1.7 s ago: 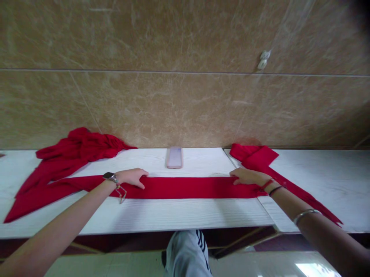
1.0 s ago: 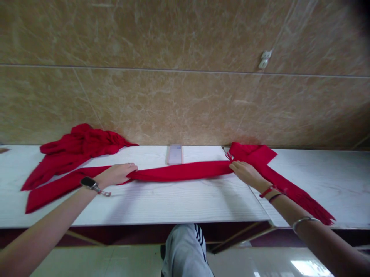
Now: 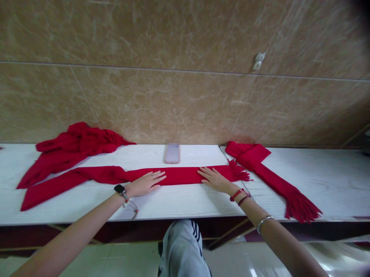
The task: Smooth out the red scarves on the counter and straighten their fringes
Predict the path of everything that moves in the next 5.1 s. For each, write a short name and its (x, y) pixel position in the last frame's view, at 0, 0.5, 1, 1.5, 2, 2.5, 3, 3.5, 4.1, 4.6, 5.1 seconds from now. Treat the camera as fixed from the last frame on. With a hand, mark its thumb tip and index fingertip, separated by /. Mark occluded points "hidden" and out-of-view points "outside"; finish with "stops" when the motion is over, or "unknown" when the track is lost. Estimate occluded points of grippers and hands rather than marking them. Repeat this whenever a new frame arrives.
left hand: (160, 186)/(167, 178) (170, 182)/(175, 174) (166, 181)/(172, 173) (173, 178)/(177, 172) (184, 180)/(190, 174) (185, 180)/(190, 174) (185, 180)/(190, 174) (184, 180)/(190, 174) (184, 180)/(190, 174) (182, 175)/(186, 169) (132, 168)/(131, 164)
right hand: (202, 181)/(197, 172) (205, 176)/(201, 169) (213, 171)/(209, 168) (225, 171)/(219, 169) (239, 171)/(233, 172) (238, 178)/(234, 180) (238, 184)/(236, 188) (224, 174)/(222, 177) (223, 168)/(220, 170) (213, 165)/(208, 166) (176, 159)/(173, 156)

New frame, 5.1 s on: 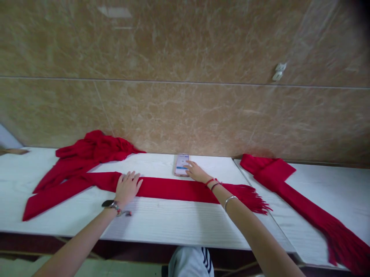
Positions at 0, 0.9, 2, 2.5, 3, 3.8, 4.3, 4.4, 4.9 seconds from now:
long red fringed scarf: (151, 187) (151, 187) (151, 187) (151, 187) (151, 187) (152, 190) (149, 193) (149, 192) (144, 193)
left hand: (141, 178)/(140, 174) (140, 179)/(142, 178) (140, 180)/(141, 178) (131, 172)/(133, 167) (101, 183)/(117, 172) (118, 184)/(123, 184) (98, 195)/(110, 180) (97, 195)/(109, 181) (85, 180)/(94, 173)
right hand: (186, 170)/(182, 166) (189, 161)/(184, 155) (190, 157)/(188, 155) (187, 163)/(187, 153) (176, 173)/(174, 164) (155, 202)/(150, 185) (155, 204)/(147, 196) stops

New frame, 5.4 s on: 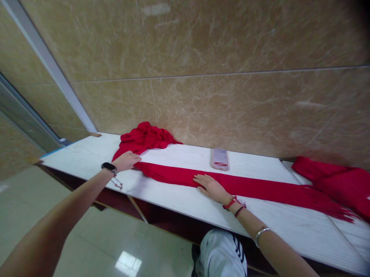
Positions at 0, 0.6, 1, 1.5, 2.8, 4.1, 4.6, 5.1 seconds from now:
left hand: (134, 162)/(140, 162) (114, 161)/(116, 162) (112, 170)/(115, 166) (109, 172)/(118, 166) (156, 176)/(158, 168) (200, 177)/(203, 170) (201, 177)/(203, 169) (207, 184)/(208, 174)
right hand: (198, 188)/(192, 180) (198, 188)/(192, 180) (198, 188)/(192, 181) (198, 189)/(192, 181) (168, 181)/(167, 172) (261, 189)/(254, 181) (270, 185)/(265, 174) (258, 192)/(251, 180)

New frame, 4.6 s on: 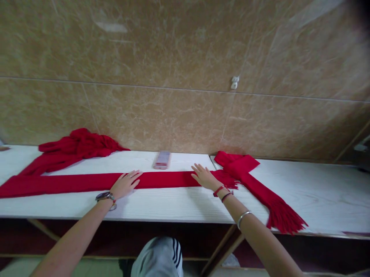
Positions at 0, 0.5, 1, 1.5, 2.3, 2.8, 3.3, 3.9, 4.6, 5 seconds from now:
long red fringed scarf: (126, 181) (126, 181) (130, 183) (130, 181) (128, 181) (134, 180) (132, 180) (132, 180) (139, 179) (140, 180)
left hand: (139, 181)/(143, 173) (142, 186)/(145, 176) (142, 187)/(146, 185) (142, 186)/(146, 185) (180, 184)/(183, 181) (183, 187)/(190, 182) (183, 187)/(191, 185) (183, 188)/(191, 185) (196, 184)/(196, 182) (197, 182)/(197, 182)
right hand: (193, 176)/(192, 168) (184, 184)/(181, 175) (183, 185)/(178, 183) (183, 185)/(180, 184) (193, 184)/(188, 180) (205, 182)/(199, 180) (206, 184)/(200, 181) (208, 183)/(203, 179) (217, 183)/(212, 179) (221, 182)/(212, 179)

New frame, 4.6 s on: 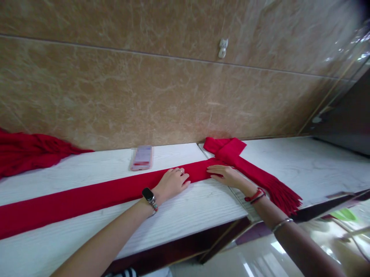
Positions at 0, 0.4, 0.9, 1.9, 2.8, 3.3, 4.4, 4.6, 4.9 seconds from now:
long red fringed scarf: (105, 194) (110, 193) (109, 193) (105, 195) (105, 195) (105, 195) (100, 197) stops
left hand: (189, 182)/(188, 179) (189, 180)/(190, 179) (185, 178)/(189, 177) (191, 187)/(197, 178) (178, 180)/(176, 169) (166, 185)/(167, 174) (92, 208)/(101, 202) (89, 209)/(100, 200) (93, 215)/(102, 209)
right hand: (212, 175)/(206, 172) (216, 173)/(206, 171) (211, 174)/(207, 172) (210, 179)/(202, 174) (210, 170)/(206, 168) (187, 178)/(184, 169) (125, 200)/(120, 199) (125, 199)/(124, 200) (124, 206)/(124, 206)

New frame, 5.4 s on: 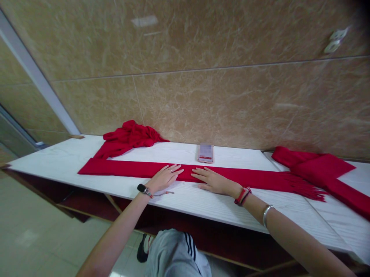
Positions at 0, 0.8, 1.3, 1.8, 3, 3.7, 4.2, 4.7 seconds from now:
left hand: (177, 177)/(184, 171) (123, 172)/(126, 165) (126, 167)/(125, 161) (121, 169)/(117, 164) (145, 172)/(145, 163) (168, 171)/(171, 163) stops
right hand: (198, 186)/(190, 175) (168, 180)/(164, 172) (169, 180)/(164, 172) (159, 182)/(155, 176) (190, 186)/(185, 176) (248, 183)/(240, 176) (218, 188)/(212, 176) (270, 175)/(262, 167)

